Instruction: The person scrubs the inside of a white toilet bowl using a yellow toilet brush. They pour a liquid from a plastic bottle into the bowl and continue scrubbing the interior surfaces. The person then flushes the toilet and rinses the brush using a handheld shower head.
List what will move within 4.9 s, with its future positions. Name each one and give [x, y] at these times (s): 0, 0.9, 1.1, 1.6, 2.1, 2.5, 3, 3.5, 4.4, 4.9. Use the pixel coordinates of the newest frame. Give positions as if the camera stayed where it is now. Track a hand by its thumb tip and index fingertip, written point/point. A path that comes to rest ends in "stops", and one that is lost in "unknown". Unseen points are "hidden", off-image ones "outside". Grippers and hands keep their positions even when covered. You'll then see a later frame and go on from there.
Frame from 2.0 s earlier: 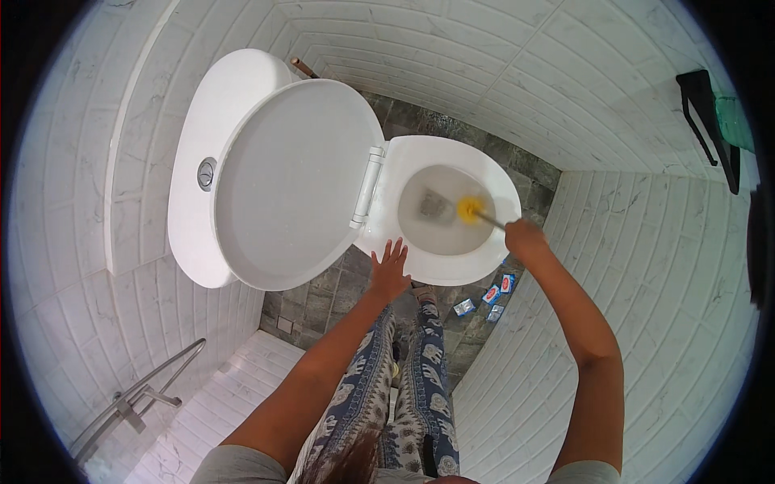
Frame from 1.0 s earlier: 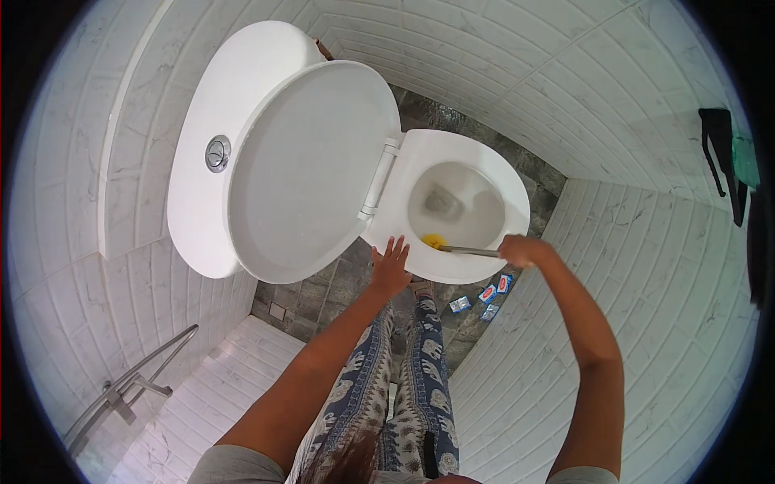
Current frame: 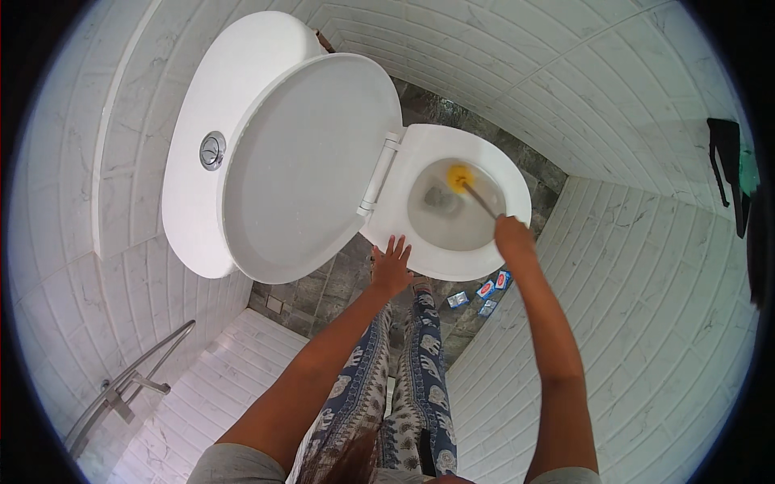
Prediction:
yellow toilet brush: [467, 188] [422, 231] [488, 205] [457, 210] [430, 204] [437, 202] [477, 212] [480, 196] [484, 233] [462, 239]
left hand: [410, 275]/[407, 245] [402, 264]/[392, 233] [403, 264]/[396, 234] [410, 271]/[404, 241] [401, 268]/[401, 239] [401, 269]/[402, 240] [404, 261]/[405, 233] unknown
right hand: [504, 224]/[505, 228] [459, 274]/[460, 271] [518, 235]/[517, 235] [474, 239]/[475, 242] [449, 246]/[449, 240] [440, 233]/[437, 232] [505, 252]/[502, 254] [513, 217]/[515, 219] [494, 269]/[494, 276] [501, 259]/[493, 249]

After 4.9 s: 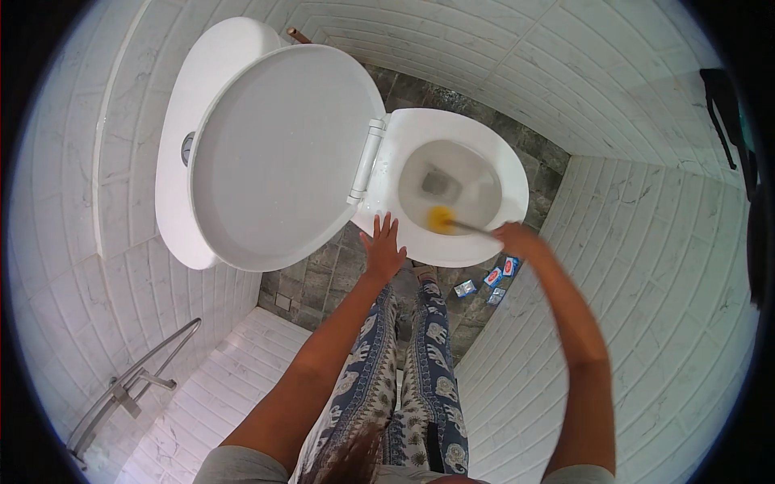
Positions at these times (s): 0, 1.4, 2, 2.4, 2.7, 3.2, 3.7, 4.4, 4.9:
yellow toilet brush: [453, 223] [403, 203] [428, 170] [460, 200] [428, 190] [458, 190] [476, 213] [452, 226] [441, 224]
right hand: [495, 240]/[486, 231] [452, 231]/[447, 221] [443, 232]/[444, 222] [493, 213]/[494, 212] [437, 207]/[440, 207] [473, 227]/[469, 230] [510, 232]/[504, 226] [499, 230]/[489, 224] [470, 260]/[469, 253]

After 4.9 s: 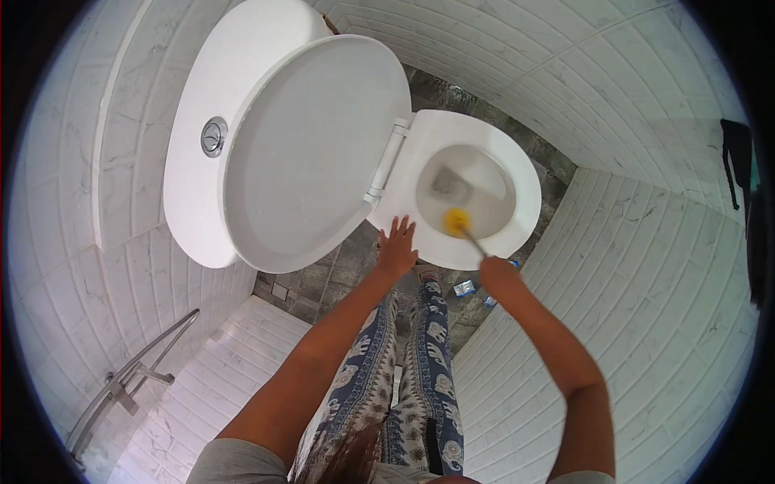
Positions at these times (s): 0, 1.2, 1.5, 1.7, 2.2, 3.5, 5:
yellow toilet brush: [464, 230] [502, 190] [478, 174] [467, 231] [478, 222] [454, 193] [459, 195]
left hand: [417, 253]/[414, 224] [412, 254]/[409, 224] [423, 252]/[420, 217] [419, 252]/[414, 216] [419, 254]/[415, 221] [421, 253]/[422, 219] [226, 133]/[213, 122]
right hand: [489, 268]/[488, 261] [542, 227]/[540, 226] [521, 217]/[524, 215] [512, 248]/[513, 244] [515, 251]/[514, 251] [469, 210]/[472, 208] [487, 258]/[487, 247]

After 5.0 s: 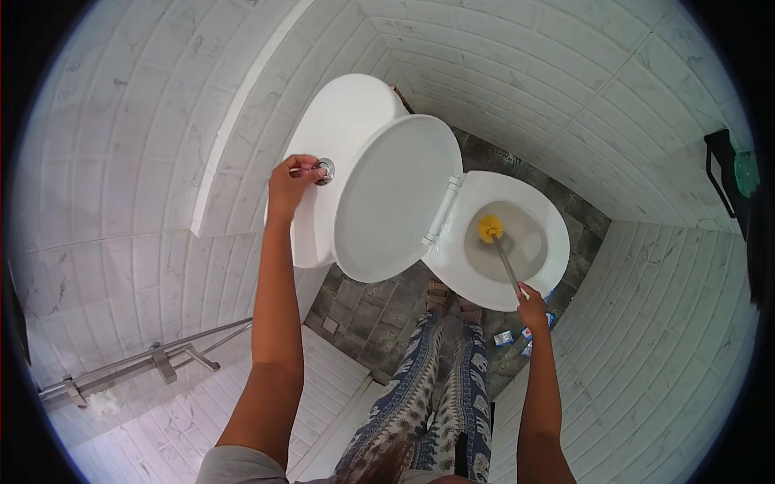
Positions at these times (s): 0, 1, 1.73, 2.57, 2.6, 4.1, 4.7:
yellow toilet brush: [496, 241] [534, 259] [513, 224] [531, 250] [531, 262] [527, 261] [514, 251]
left hand: [323, 172]/[312, 163] [424, 252]/[418, 228] [459, 311]/[460, 282] [466, 316]/[465, 291] [466, 317]/[465, 292] [465, 326]/[464, 298] [432, 315]/[407, 282]
right hand: [518, 295]/[519, 286] [539, 307]/[540, 299] [536, 249]/[537, 251] [547, 288]/[547, 277] [544, 295]/[543, 286] [531, 336]/[540, 320] [520, 353]/[531, 332]

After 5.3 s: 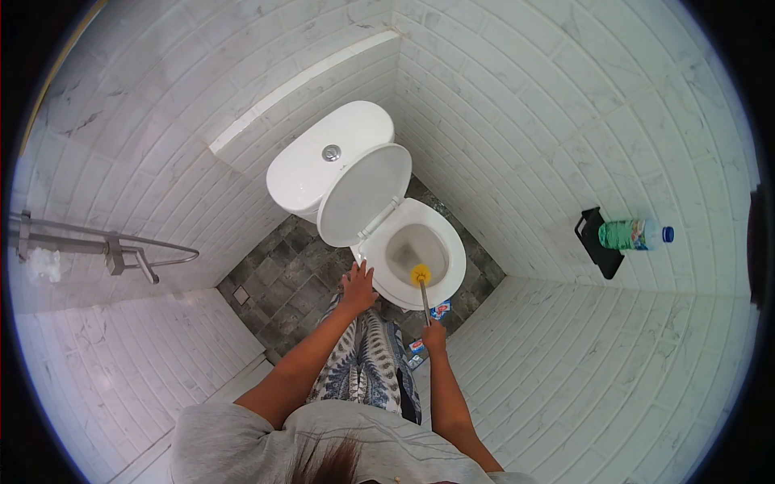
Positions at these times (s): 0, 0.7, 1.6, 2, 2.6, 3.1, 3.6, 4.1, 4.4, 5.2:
yellow toilet brush: [423, 286] [354, 285] [301, 232] [300, 217] stops
white toilet lid: [364, 195] [364, 195] [364, 195] [364, 195] [364, 195] [390, 181] [398, 184] [413, 206] [427, 234] [420, 250]
left hand: [377, 296]/[372, 268] [373, 311]/[378, 294] [295, 220]/[294, 221] [290, 200]/[286, 202] [294, 235]/[279, 230] [328, 229]/[318, 205] [356, 242]/[345, 209] [364, 256]/[361, 224] [368, 263]/[372, 234] [383, 286]/[389, 262]
right hand: [425, 327]/[431, 319] [377, 312]/[374, 304] [313, 269]/[316, 257] [318, 260]/[319, 249] [321, 254]/[319, 245] [345, 197]/[352, 180] [353, 214]/[360, 197] [381, 240]/[394, 226] [417, 275]/[441, 267] [430, 302]/[447, 290]

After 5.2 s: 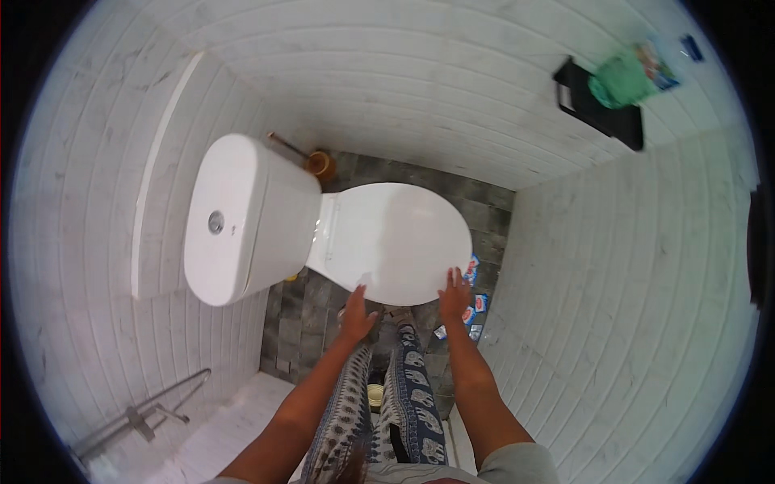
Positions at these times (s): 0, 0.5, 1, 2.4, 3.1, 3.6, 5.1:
handheld shower head: hidden hidden hidden hidden [135, 387] [150, 379] [155, 391]
left hand: [375, 314]/[364, 287] [386, 313]/[371, 288] [314, 366]/[283, 350] [200, 475]/[188, 471] [149, 420]/[162, 415] [152, 420]/[149, 430] [153, 419]/[151, 432]
right hand: [443, 292]/[453, 270] [451, 284]/[457, 265] [413, 292]/[412, 262] unknown

